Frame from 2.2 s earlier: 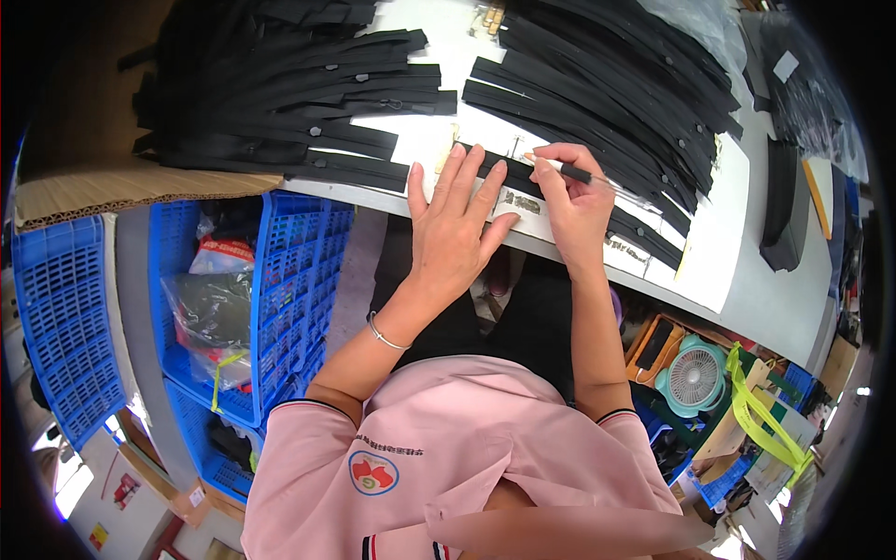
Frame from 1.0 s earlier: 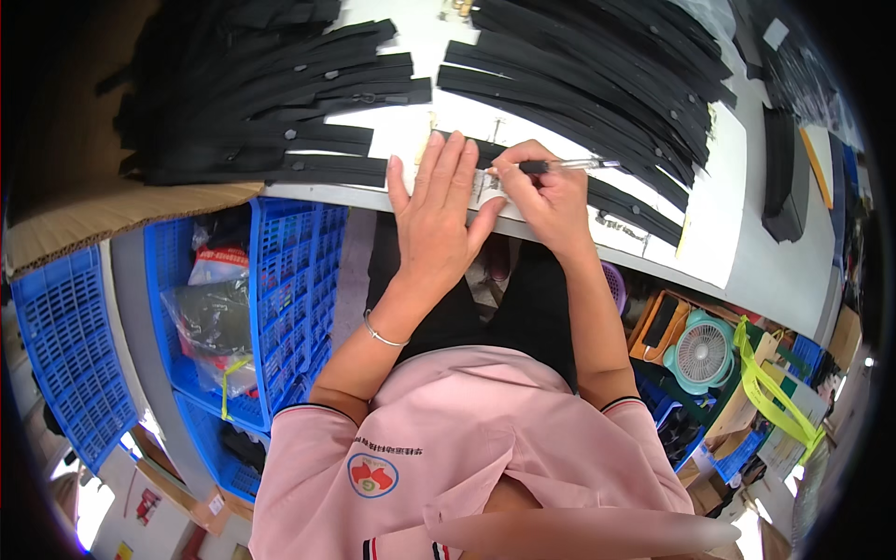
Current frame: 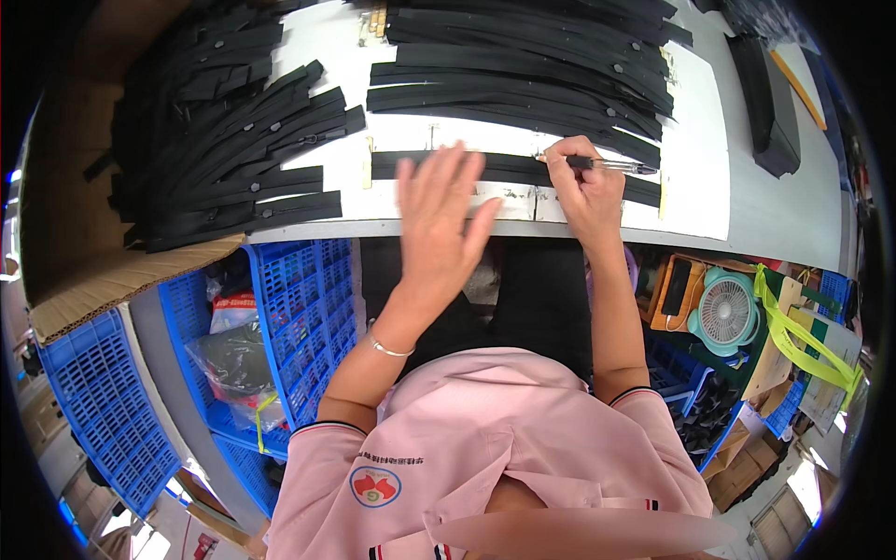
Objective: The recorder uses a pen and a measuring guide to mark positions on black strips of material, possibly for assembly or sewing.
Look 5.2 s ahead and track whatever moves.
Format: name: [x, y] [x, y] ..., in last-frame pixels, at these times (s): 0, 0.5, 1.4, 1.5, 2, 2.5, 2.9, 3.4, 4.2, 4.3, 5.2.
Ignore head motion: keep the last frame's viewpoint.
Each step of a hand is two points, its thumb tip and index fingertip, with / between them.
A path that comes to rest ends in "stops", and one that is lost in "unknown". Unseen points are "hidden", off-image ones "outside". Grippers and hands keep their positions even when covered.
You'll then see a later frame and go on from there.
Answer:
black and clear pen: [595, 164] [592, 172] [675, 186] [671, 185] [661, 187] [658, 184] [690, 199] [688, 189] [659, 217] [622, 242] [659, 244]
black zipper strip: [514, 168] [514, 168] [514, 168] [514, 168] [514, 168] [514, 168] [512, 107] stops
black zipper strip: [231, 218] [231, 218] [231, 218] [231, 218] [231, 218] [231, 218] [231, 218] [231, 218] [468, 178] [487, 176] [514, 169]
left hand: [487, 200]/[466, 154] [517, 178]/[518, 169] [549, 183]/[551, 175] [584, 189]/[587, 180] [599, 191]/[602, 184] [598, 189]/[602, 179] [605, 121]/[614, 70] [449, 177]/[460, 124] [557, 200]/[564, 164] [575, 210]/[582, 169] [447, 215]/[414, 162]
right hand: [551, 157]/[554, 170] [550, 169]/[550, 177] [640, 172]/[632, 182] [635, 171]/[628, 181] [629, 173]/[625, 179] [626, 185]/[620, 191] [656, 181]/[646, 185] [660, 170]/[650, 173] [635, 186]/[640, 167] [613, 204]/[623, 183] [652, 203]/[659, 183]

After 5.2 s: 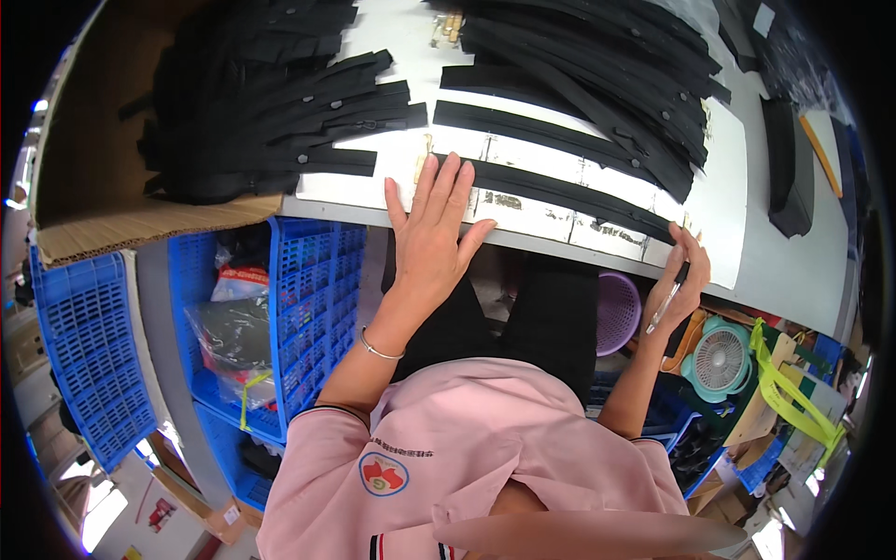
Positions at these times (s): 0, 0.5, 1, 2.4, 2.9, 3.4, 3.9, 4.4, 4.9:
black and clear pen: [675, 284] [558, 170] [556, 176] [637, 197] [637, 203] [634, 209] [698, 236] [683, 233] [681, 233]
right hand: [674, 245]/[683, 228] [511, 159]/[509, 161] [508, 157]/[510, 159] [593, 176]/[591, 187] [593, 183]/[590, 194] [596, 196]/[592, 209] [671, 207]/[661, 214] [656, 207]/[650, 216] [655, 217]/[648, 229]

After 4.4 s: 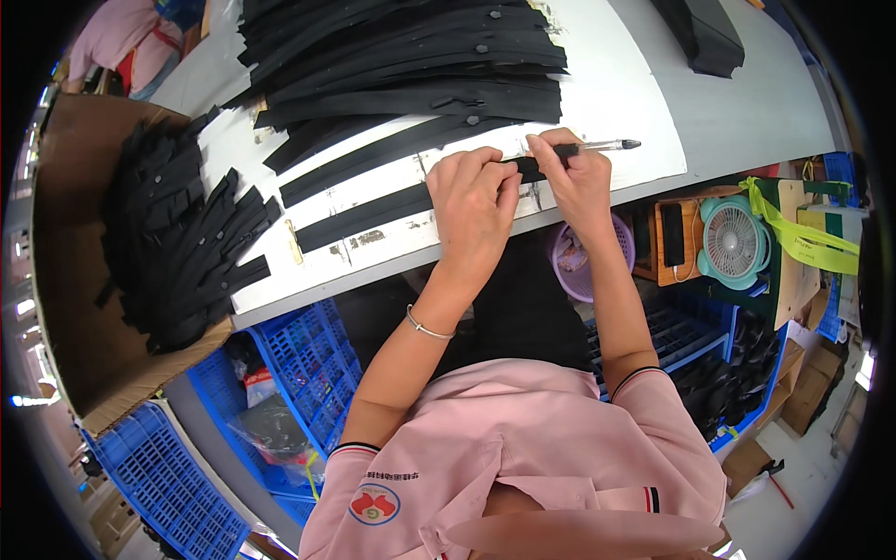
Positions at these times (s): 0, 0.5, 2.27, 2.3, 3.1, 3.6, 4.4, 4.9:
black and clear pen: [581, 148] [580, 150] hidden hidden [485, 100] [506, 191] [412, 261] [473, 205]
black zipper strip: hidden hidden hidden hidden hidden hidden [266, 261] [316, 229]
clear plastic bag: hidden hidden [224, 8] [227, 2] [152, 94] stops
bunch of black zipper strips: [179, 241] [179, 241] [179, 241] [179, 241] [174, 255] [189, 261] stops
left hand: [514, 178]/[511, 171] [511, 177]/[504, 143] outside outside [188, 199]/[175, 210] [208, 238]/[211, 248] [284, 254]/[269, 234] [340, 225]/[335, 217]
right hand: [533, 142]/[537, 154] [539, 152]/[543, 167] outside outside [469, 107]/[440, 58] [481, 184]/[471, 135] [392, 248]/[369, 222] [440, 183]/[423, 167]

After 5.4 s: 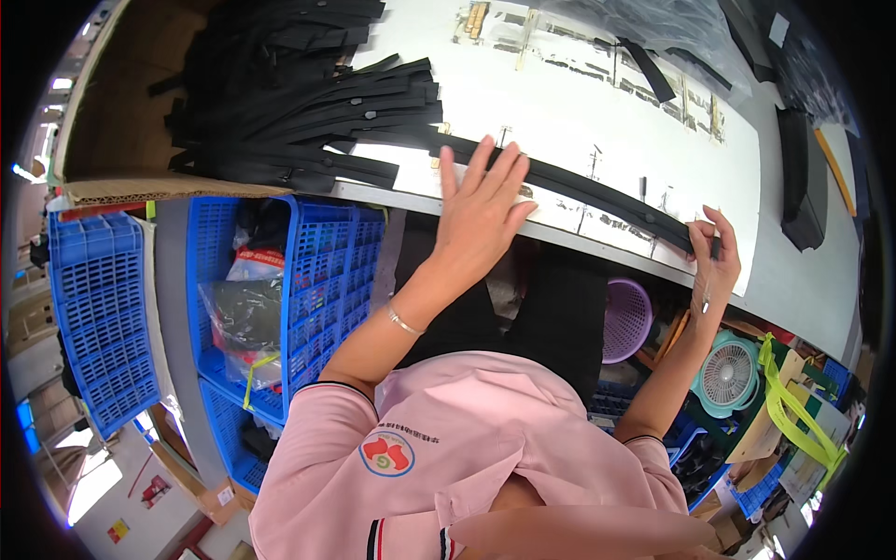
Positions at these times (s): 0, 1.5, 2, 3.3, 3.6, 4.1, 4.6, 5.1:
black and clear pen: [713, 259] [683, 284] [574, 155] [642, 185] [653, 185] [645, 187] [639, 197] [715, 230]
black zipper strip: [549, 175] [571, 185] stops
left hand: [527, 206]/[525, 162] [487, 202]/[477, 154] [501, 203]/[484, 157] [495, 202]/[481, 156] [500, 201]/[485, 151] [569, 228]/[567, 184] [559, 223]/[564, 184] [598, 221]/[610, 177]
right hand: [691, 227]/[702, 208] [685, 244]/[695, 226] [525, 148]/[522, 154] [593, 166]/[588, 172] [612, 170]/[607, 176] [604, 172]/[599, 180] [603, 194]/[600, 201] [692, 210]/[680, 213]

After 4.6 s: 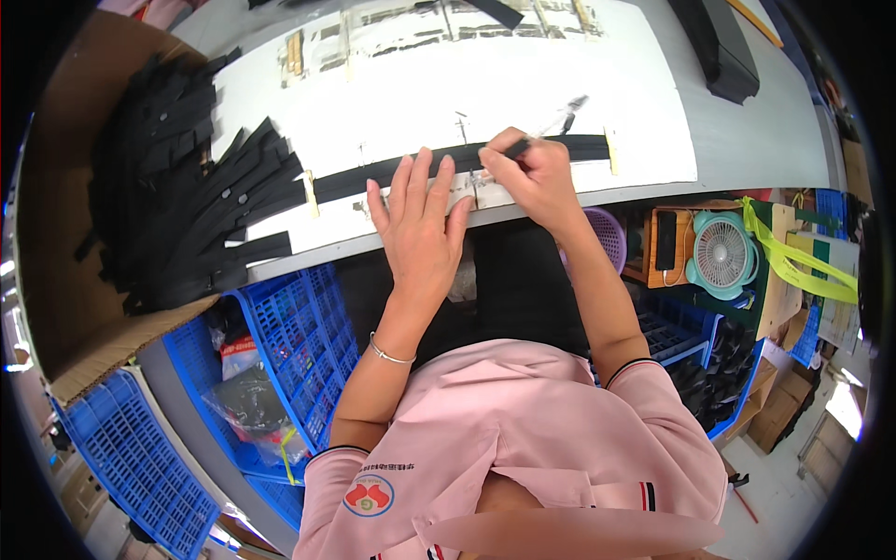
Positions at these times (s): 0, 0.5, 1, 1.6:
black and clear pen: [532, 139] [634, 132] [624, 138] [607, 141]
left hand: [465, 203]/[450, 164] [502, 183]/[491, 135] [551, 170]/[548, 131] [545, 161]/[547, 153]
right hand: [492, 155]/[494, 162] [599, 123]/[589, 131] [586, 130]/[577, 136] [567, 134]/[566, 143]

